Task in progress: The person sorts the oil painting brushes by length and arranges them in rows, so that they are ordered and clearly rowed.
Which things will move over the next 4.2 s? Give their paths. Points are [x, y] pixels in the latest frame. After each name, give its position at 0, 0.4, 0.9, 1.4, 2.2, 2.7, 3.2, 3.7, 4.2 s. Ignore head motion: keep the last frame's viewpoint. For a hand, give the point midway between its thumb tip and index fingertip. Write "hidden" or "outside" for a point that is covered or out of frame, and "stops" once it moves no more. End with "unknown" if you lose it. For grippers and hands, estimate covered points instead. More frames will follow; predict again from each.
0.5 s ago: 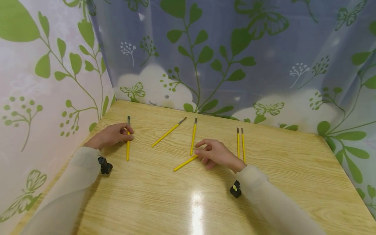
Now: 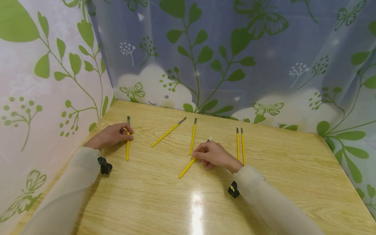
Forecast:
yellow paintbrush with wide white bristles: [195, 158] [199, 158] [211, 158] [221, 157] [224, 155] [223, 155] stops
yellow paintbrush with wide dark bristles: [128, 138] [128, 138] [128, 138] [128, 138] [128, 139] [128, 139] [129, 138] [142, 138] [161, 141]
left hand: [136, 135] [136, 135] [137, 135] [137, 135] [136, 136] [136, 136] [138, 134] [150, 133] [167, 134]
right hand: [193, 154] [196, 153] [208, 153] [217, 153] [219, 152] [218, 151] [218, 151] [217, 150] [215, 149]

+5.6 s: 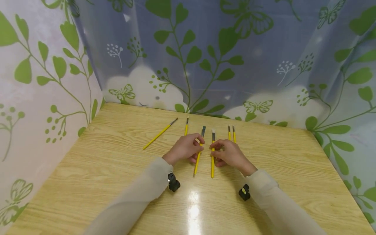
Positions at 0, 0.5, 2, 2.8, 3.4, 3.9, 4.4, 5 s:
thin yellow paintbrush with dark tip: [161, 133] [161, 133] [161, 133] [160, 133] [161, 134] [170, 135] [178, 135] [181, 136]
left hand: [203, 145] [206, 146] [176, 130] [166, 134] [167, 133] [174, 132] [181, 133] [184, 133]

